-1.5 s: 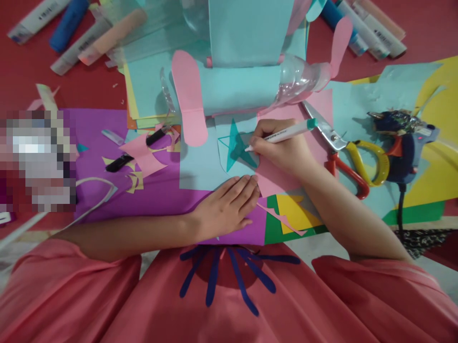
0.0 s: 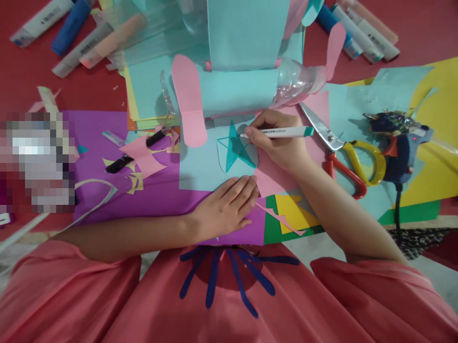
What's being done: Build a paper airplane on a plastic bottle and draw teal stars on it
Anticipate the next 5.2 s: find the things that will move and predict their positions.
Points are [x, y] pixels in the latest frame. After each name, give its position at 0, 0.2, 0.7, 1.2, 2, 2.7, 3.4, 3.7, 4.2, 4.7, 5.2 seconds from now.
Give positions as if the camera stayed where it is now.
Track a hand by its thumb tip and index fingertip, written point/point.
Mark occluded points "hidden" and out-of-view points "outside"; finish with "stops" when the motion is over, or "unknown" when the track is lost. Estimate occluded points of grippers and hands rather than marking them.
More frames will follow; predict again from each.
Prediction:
white marker with teal tip: [279, 132] [281, 133] [287, 128] [280, 132] [287, 128] [286, 128] [284, 129] [287, 127] stops
right hand: [245, 130]/[255, 138] [247, 133]/[259, 141] [253, 136]/[266, 143] [245, 129]/[255, 138] [249, 127]/[262, 137] [251, 133]/[262, 141] [249, 126]/[259, 137] [253, 132]/[264, 139] [249, 124]/[261, 135] [254, 131]/[264, 138] [254, 124]/[265, 136]

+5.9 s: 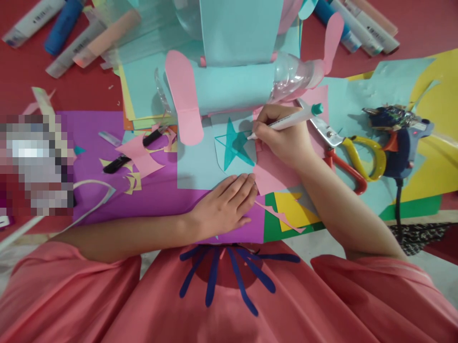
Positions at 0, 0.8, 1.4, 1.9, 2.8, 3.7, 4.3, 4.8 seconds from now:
white marker with teal tip: [288, 121] [287, 122] [288, 122] [290, 120] [290, 120] [292, 119] [294, 119] [299, 117]
right hand: [254, 130]/[265, 136] [250, 125]/[264, 134] [253, 123]/[264, 132] [254, 119]/[267, 132] [252, 121]/[269, 133] [255, 121]/[272, 132] [256, 119]/[271, 130] [264, 116]/[276, 130]

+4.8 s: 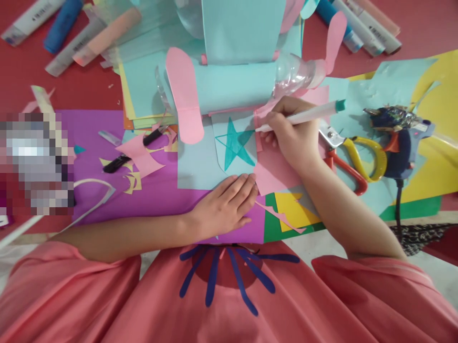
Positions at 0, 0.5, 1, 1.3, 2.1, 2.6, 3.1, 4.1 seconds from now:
white marker with teal tip: [301, 117] [257, 145] [251, 146] [252, 146] [254, 147] [256, 145] stops
right hand: [265, 116]/[277, 130] [230, 146]/[229, 142] [230, 147]/[228, 145] [230, 145]/[228, 147] [231, 146]/[230, 147] [233, 145]/[232, 147] [234, 144]/[235, 146] [237, 145]/[238, 149]

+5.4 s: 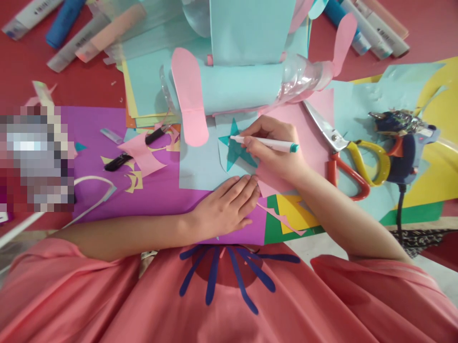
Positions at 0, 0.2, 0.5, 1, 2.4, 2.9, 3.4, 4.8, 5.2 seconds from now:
white marker with teal tip: [265, 143] [266, 143] [267, 147] [267, 144] [333, 79] [338, 72] [305, 116] [298, 148] [306, 147]
plastic bottle and paper airplane: [248, 61] [248, 61] [248, 61] [248, 61] [251, 35] [257, 17] outside [265, 0] outside
left hand: [252, 216]/[259, 189] [251, 216]/[258, 190] [251, 216]/[258, 189] [252, 216]/[258, 190] [248, 215]/[257, 190] [255, 218]/[262, 191] [240, 182]/[243, 126] [153, 100]/outside [216, 142]/[203, 82]
right hand: [242, 141]/[247, 146] [242, 141]/[247, 146] [244, 146]/[248, 151] [243, 142]/[250, 147] [290, 111]/[306, 86] [295, 103]/[311, 91] [264, 133]/[279, 127] [287, 174]/[270, 106] [296, 168]/[282, 111]

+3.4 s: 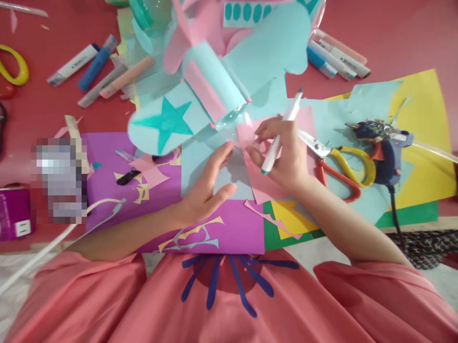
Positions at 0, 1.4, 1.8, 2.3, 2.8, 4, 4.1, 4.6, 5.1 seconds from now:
white marker with teal tip: [282, 132] [275, 158] [278, 158] [272, 152] [266, 152] [280, 148] [278, 147] [267, 148] [272, 148]
plastic bottle and paper airplane: [233, 52] [241, 55] [240, 61] [234, 67] [231, 69] [236, 70] [236, 70] [237, 71] [238, 75]
left hand: [234, 190]/[233, 143] [160, 127]/[88, 65] [211, 157]/[199, 111] [219, 160]/[218, 129] [218, 166]/[220, 135] [222, 171]/[220, 133] [221, 171]/[220, 133] [224, 174]/[221, 136] [228, 178]/[224, 137]
right hand: [251, 147]/[262, 142] [269, 181]/[249, 128] [275, 175]/[256, 132] [269, 157]/[239, 133] [256, 151]/[234, 142] [266, 141]/[254, 150] [263, 140]/[250, 148] [245, 149]/[246, 148] [257, 141]/[246, 144]

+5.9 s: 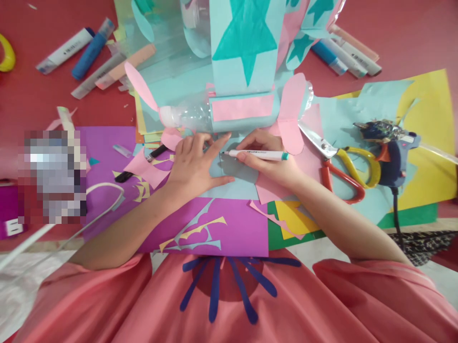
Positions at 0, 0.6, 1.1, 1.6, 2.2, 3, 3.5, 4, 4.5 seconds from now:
white marker with teal tip: [256, 154] [253, 157] [254, 157] [267, 153] [285, 151] [296, 150] [297, 160] [290, 162] [279, 177]
right hand: [233, 155]/[239, 158] [231, 156]/[235, 161] [234, 157]/[236, 163] [244, 152]/[248, 157] [265, 149]/[270, 156] [275, 146]/[280, 155] [266, 154]/[265, 156] [264, 156]/[261, 158] [253, 169]/[255, 173]

